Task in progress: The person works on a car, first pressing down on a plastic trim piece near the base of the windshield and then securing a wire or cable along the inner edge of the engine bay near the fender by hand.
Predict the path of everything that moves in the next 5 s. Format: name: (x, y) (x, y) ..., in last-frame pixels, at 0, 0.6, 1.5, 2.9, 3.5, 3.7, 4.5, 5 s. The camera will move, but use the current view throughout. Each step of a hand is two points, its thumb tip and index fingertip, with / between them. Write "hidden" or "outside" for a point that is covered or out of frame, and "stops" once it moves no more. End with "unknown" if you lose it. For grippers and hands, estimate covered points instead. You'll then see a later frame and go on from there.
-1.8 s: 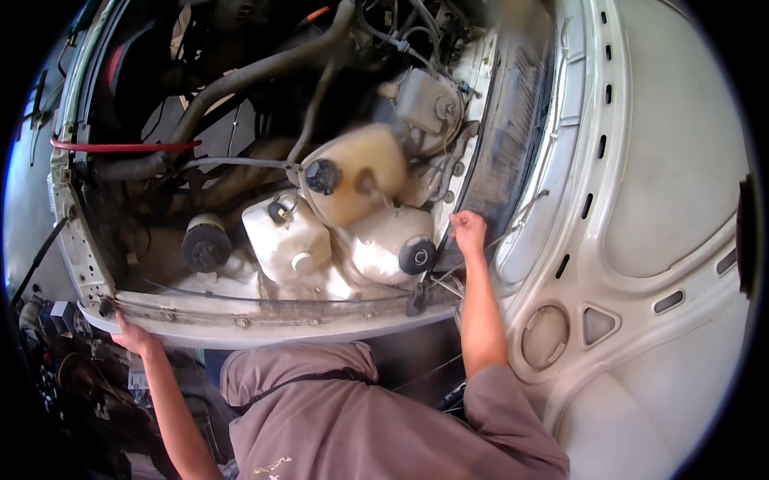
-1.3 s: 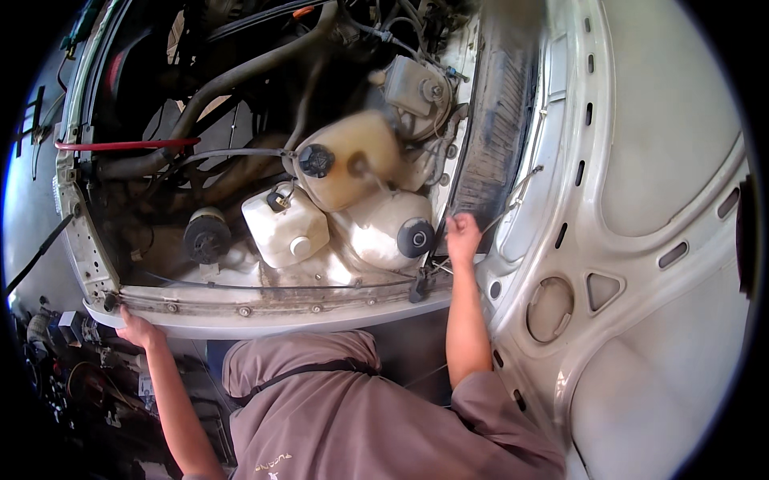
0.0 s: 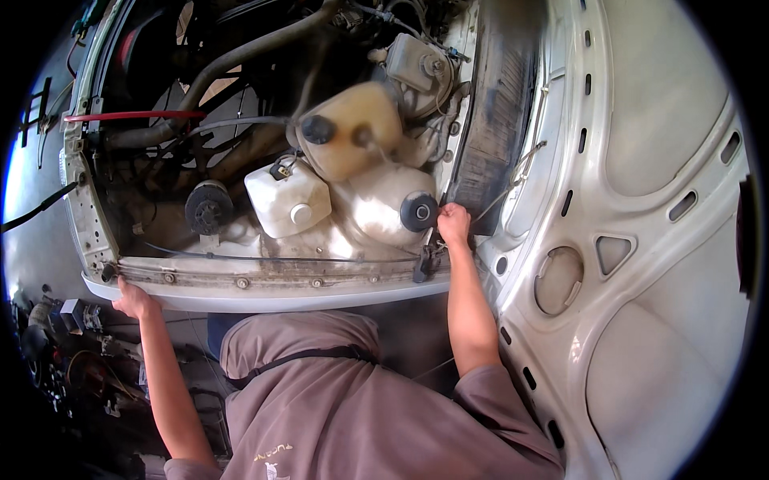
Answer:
black rubber seal strip: (470, 102) (469, 101) (476, 89) (476, 80) (477, 78) (477, 77) (478, 66) (479, 65)
left hand: (121, 273)/(121, 291) (122, 274)/(122, 290) (124, 277)/(122, 288) (124, 278)/(122, 283) (124, 283)/(122, 286) (123, 285)/(121, 287) (125, 292)/(124, 295) (124, 291)/(124, 291)
right hand: (443, 211)/(442, 213) (439, 222)/(437, 223) (454, 175)/(458, 180) (455, 164)/(465, 168) (465, 128)/(468, 133) (467, 112)/(472, 120) (471, 73)/(477, 80) (474, 72)/(478, 78)

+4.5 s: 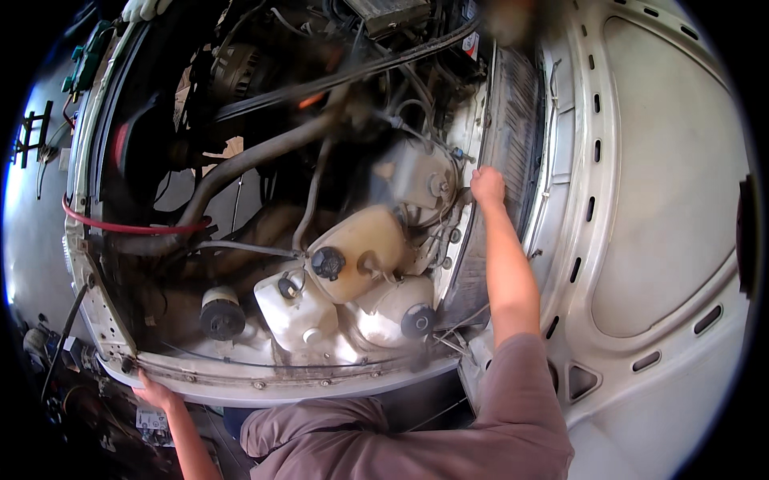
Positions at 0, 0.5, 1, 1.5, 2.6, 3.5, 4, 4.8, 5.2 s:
right hand: (475, 170)/(481, 176) (479, 171)/(481, 176) (483, 173)/(486, 179) (482, 172)/(485, 185) (481, 175)/(485, 185) (485, 154)/(490, 165) (490, 130)/(491, 135) (487, 116)/(491, 120) (488, 119)/(492, 124)

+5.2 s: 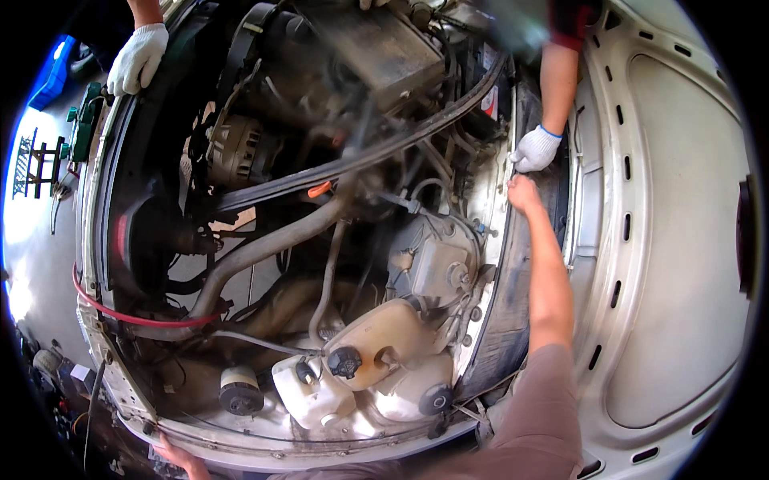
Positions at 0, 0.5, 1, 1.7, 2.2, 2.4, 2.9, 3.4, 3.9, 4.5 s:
right hand: (507, 180)/(512, 183) (513, 234)/(521, 244) (488, 284)/(492, 287) (491, 289)/(490, 295) (488, 294)/(494, 293) (490, 293)/(494, 293) (485, 292)/(488, 294) (485, 287)/(486, 287) (492, 283)/(496, 286) (495, 289)/(500, 288)

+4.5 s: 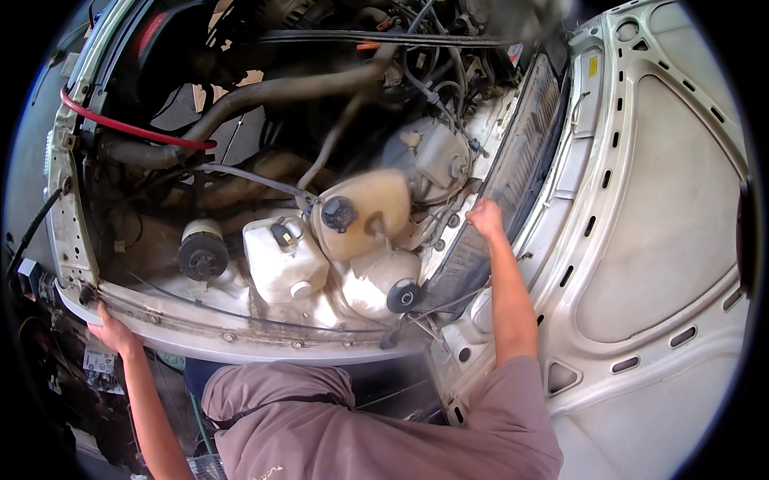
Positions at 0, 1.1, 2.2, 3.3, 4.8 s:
right hand: (471, 211)/(475, 212) (480, 187)/(485, 197) (456, 230)/(461, 232) (436, 268)/(438, 273) (443, 257)/(445, 262)

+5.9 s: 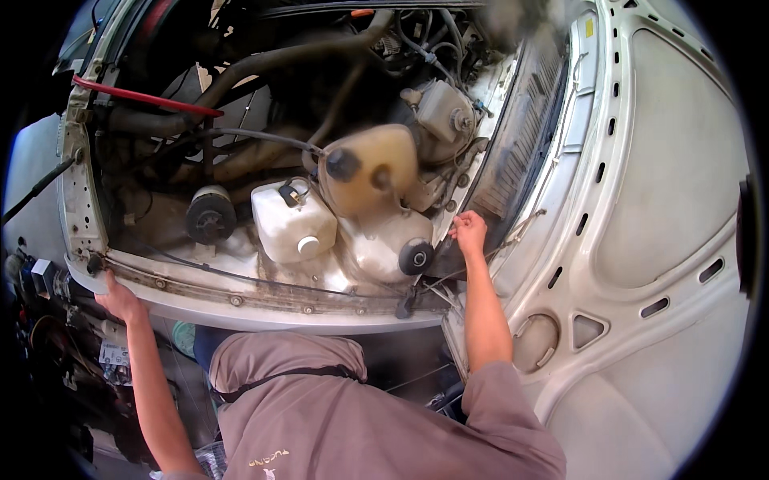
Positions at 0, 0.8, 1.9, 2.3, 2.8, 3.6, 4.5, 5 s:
black rubber seal strip: (494, 138) (497, 135) (489, 146) (483, 151) stops
left hand: (108, 269)/(102, 276) (109, 267)/(106, 279) (366, 270)/(369, 238) (453, 223)/(447, 214) (453, 228)/(451, 222) (461, 211)/(449, 219) (461, 207)/(457, 203) (465, 213)/(453, 207)

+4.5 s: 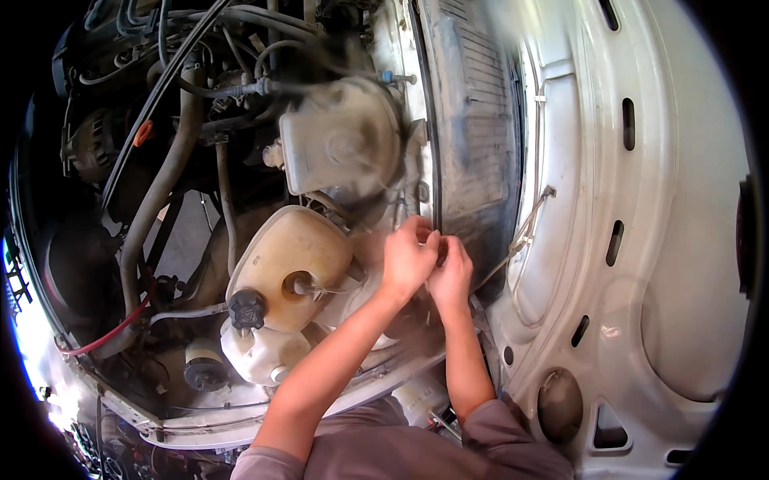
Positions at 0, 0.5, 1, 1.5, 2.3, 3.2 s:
left hand: (434, 234)/(428, 227) (445, 235)/(429, 230) (438, 226)/(429, 233) (441, 225)/(426, 231) (436, 230)/(425, 229) (440, 180)/(428, 197)

